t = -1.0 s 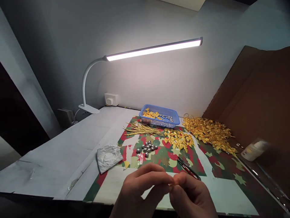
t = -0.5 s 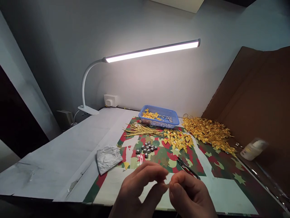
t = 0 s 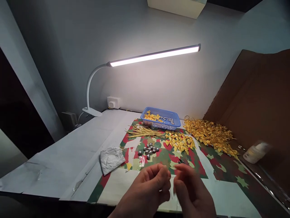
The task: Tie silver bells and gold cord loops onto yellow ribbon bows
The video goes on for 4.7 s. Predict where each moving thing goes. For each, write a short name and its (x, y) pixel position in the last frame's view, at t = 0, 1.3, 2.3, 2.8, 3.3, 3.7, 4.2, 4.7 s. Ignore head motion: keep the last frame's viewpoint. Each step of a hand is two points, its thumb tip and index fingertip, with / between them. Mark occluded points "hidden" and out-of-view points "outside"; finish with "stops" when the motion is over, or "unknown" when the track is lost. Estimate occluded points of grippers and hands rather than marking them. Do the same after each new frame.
thin gold thread: (172, 185) (172, 160) (206, 145) (216, 150) (170, 168) (166, 178) (181, 178) (179, 185)
left hand: (169, 167)/(167, 183) (148, 160)/(146, 166) (145, 159)/(140, 167) (148, 159)/(146, 167) (157, 163)/(153, 173) (169, 169)/(165, 182) (170, 165)/(173, 168) (174, 178)/(169, 192)
right hand: (176, 177)/(173, 173) (220, 133)/(217, 135) (289, 114)/(281, 116) unknown

